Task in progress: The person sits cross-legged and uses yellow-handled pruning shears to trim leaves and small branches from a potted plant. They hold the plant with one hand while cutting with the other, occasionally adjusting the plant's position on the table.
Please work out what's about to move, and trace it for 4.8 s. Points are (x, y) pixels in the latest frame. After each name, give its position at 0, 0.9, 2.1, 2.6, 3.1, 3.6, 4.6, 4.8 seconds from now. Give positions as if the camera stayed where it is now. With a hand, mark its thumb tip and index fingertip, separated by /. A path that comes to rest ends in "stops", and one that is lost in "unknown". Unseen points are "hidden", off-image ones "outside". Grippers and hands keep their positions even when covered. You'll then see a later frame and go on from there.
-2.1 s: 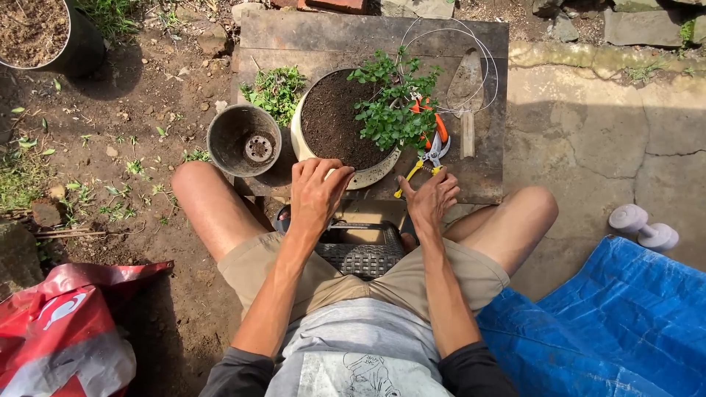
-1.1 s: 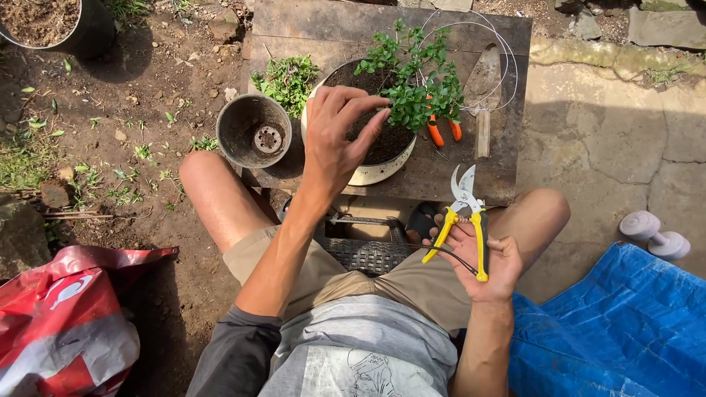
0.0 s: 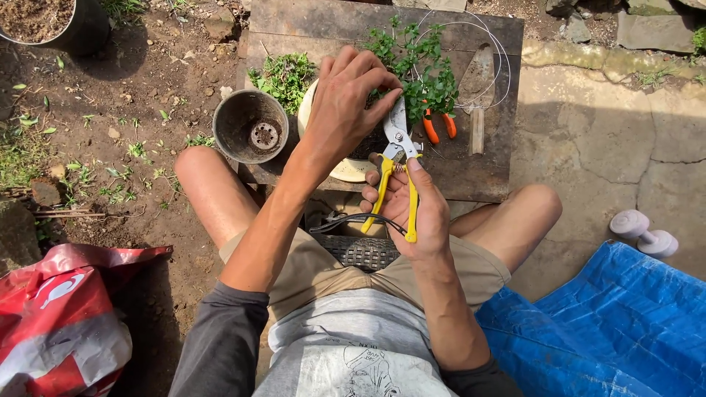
yellow-handled pruning shears: (399, 160) (401, 167) (395, 221) (413, 216) (421, 213) (429, 215) (424, 215) (418, 219)
leafy plant in cream pot: (381, 105) (370, 107) (370, 107) (370, 107) (366, 108) (364, 114) (359, 118) (360, 118)
small two-leaf sprig: hidden (369, 77) (349, 95) stops
left hand: (401, 93)/(393, 87) (362, 83)/(359, 78) (332, 101)/(335, 88) (378, 134)/(376, 128) (378, 158)/(388, 156) (344, 165)/(355, 163) (315, 146)/(315, 149) (316, 146)/(317, 139)
right hand: (414, 161)/(373, 158) (418, 174)/(379, 170) (407, 229)/(380, 229) (425, 225)/(391, 220) (430, 224)/(403, 224) (438, 225)/(409, 220) (433, 232)/(410, 228) (431, 239)/(399, 233)

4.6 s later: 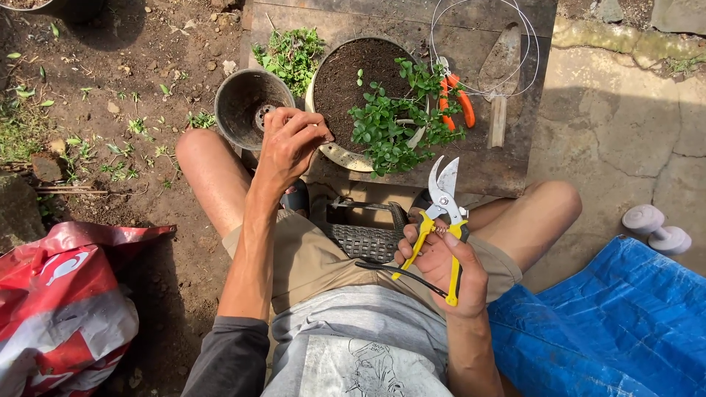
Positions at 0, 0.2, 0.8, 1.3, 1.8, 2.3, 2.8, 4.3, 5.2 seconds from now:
yellow-handled pruning shears: (441, 218) (435, 223) (429, 225) (431, 225) (419, 232) (421, 231) (435, 226) stops
left hand: (325, 137)/(325, 140) (327, 139)/(328, 131) (391, 185)/(383, 166) (383, 173)/(377, 168) (379, 168)/(374, 165) (391, 175)/(387, 170) (394, 181)/(393, 180) (382, 187)/(382, 191) (379, 181)/(376, 181)
right hand: (449, 237)/(424, 231) (448, 246)/(413, 237) (441, 251)/(403, 231) (440, 251)/(418, 243) (427, 255)/(401, 243) (427, 254)/(408, 240) (440, 250)/(417, 236) stops

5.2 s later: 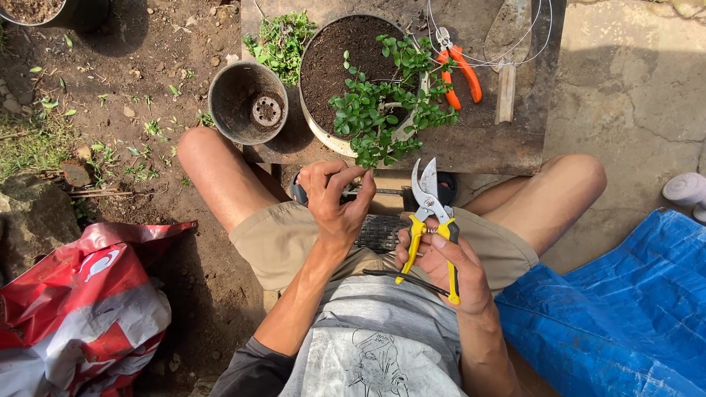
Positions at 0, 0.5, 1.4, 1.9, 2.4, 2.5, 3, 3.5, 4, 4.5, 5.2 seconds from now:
yellow-handled pruning shears: (430, 216) (427, 217) (417, 221) (414, 219) (412, 219) (412, 215) (383, 178) (398, 158) (441, 112) (438, 84) (452, 70)
leafy plant in cream pot: (366, 86) (366, 86) (366, 86) (361, 85) (352, 87) (352, 87) (351, 89) (351, 85) (361, 78) stops
left hand: (368, 170)/(363, 170) (381, 168)/(369, 161) (339, 136)/(320, 114) (365, 143)/(347, 119) (337, 127)/(343, 108) (331, 120)/(342, 107) (342, 114)/(350, 108) (355, 119)/(363, 110) (392, 101)/(400, 92) (408, 70)/(421, 55) (433, 69)/(428, 49)
right hand: (436, 242)/(415, 225) (434, 243)/(413, 228) (426, 249)/(405, 238) (423, 247)/(403, 233) (421, 246)/(391, 226) (418, 243)/(389, 219) (382, 151)/(414, 135) (403, 152)/(425, 131) (442, 83)/(452, 76) (434, 66)/(438, 55) (444, 52)/(442, 54)

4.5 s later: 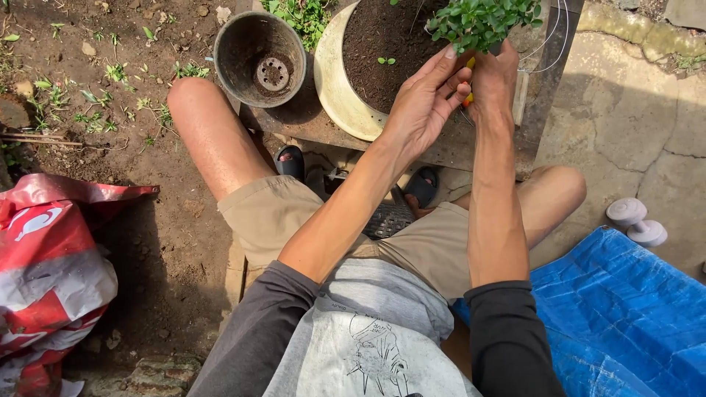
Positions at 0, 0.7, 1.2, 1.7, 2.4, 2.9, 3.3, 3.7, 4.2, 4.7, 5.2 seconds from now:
yellow-handled pruning shears: (469, 77) (483, 65) (492, 57) (475, 82) (478, 87) (475, 86) (476, 86) (477, 90) (460, 114) (438, 135) (438, 154)
leafy plant in cream pot: (397, 53) (400, 55) (402, 59) stops
left hand: (452, 56)/(460, 44) (474, 60)/(469, 39) (477, 64)/(477, 47) (465, 75)/(468, 67) (463, 82)/(468, 74) (459, 83)/(467, 73) (457, 83)/(463, 79) (459, 85)/(465, 73) (450, 95)/(456, 91) (405, 108)/(416, 108) (412, 106)/(407, 98)
right hand: (469, 57)/(475, 48) (476, 47)/(474, 48) (482, 56)/(472, 53) (479, 58)/(474, 65) (481, 61)/(471, 72) (477, 60)/(471, 77) (467, 76)/(467, 76) (472, 71)/(464, 79) (466, 83)/(460, 89) (445, 113)/(450, 101) (437, 142)/(437, 133)

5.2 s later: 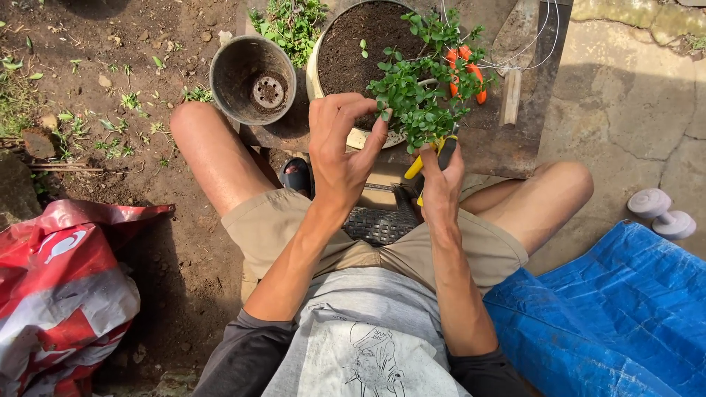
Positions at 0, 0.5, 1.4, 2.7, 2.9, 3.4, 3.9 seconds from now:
yellow-handled pruning shears: (428, 158) (392, 210) (374, 179) (420, 213) (445, 207) (463, 203) (458, 202)
left hand: (385, 115)/(378, 107) (369, 105)/(367, 93) (363, 108)/(363, 100) (298, 86)/(310, 78) (303, 191)/(348, 186) (344, 125)/(336, 122) (338, 117)/(327, 110)
right hand: (425, 146)/(426, 137) (393, 237)/(375, 217) (371, 192)/(349, 203) (414, 237)/(395, 206) (440, 231)/(419, 201) (456, 224)/(438, 194) (450, 222)/(432, 190)

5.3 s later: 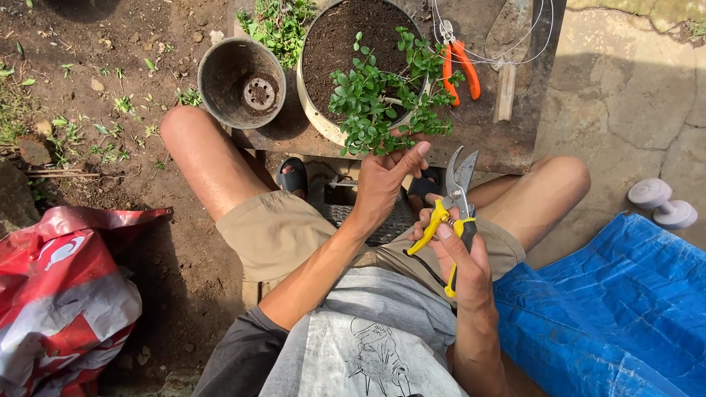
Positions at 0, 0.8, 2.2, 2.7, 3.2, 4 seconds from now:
yellow-handled pruning shears: (452, 211) (444, 197) (456, 176) (455, 173) (454, 181) (444, 198)
left hand: (426, 147)/(420, 130) (418, 138)/(413, 128) (420, 136)/(412, 126) (423, 130)/(420, 136) (397, 155)/(396, 159) (267, 38)/(266, 10)
right hand: (444, 231)/(429, 208) (429, 209)/(443, 180) (449, 187)/(453, 157) (449, 182)/(451, 154) (442, 192)/(449, 162) (435, 209)/(442, 179)

